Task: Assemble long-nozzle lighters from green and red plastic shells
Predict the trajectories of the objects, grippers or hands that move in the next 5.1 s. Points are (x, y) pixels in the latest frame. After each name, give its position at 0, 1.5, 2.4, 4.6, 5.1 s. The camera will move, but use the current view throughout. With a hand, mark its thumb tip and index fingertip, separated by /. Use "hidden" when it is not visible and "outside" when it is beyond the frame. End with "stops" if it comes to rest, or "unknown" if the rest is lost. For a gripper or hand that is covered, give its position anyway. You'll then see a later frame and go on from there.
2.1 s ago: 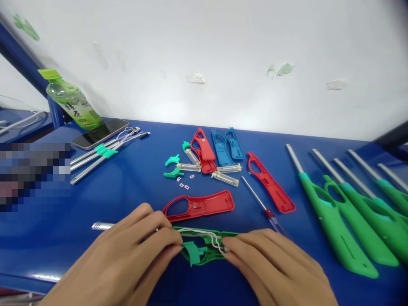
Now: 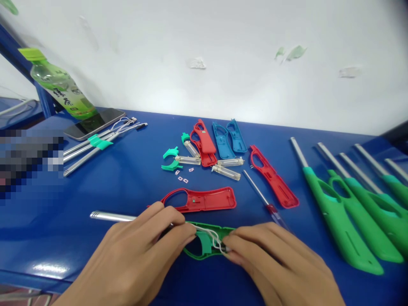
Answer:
left hand: (171, 234)/(193, 237) (160, 232)/(192, 222) (170, 230)/(191, 222) (168, 225)/(181, 223) (178, 227)/(193, 230)

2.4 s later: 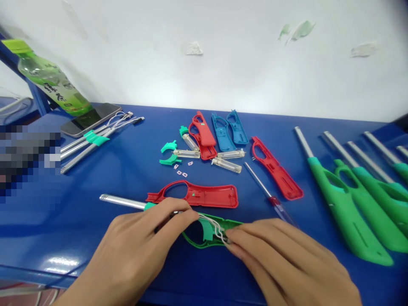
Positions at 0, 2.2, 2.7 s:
left hand: (169, 225)/(191, 216) (166, 220)/(179, 217) (177, 222)/(192, 224)

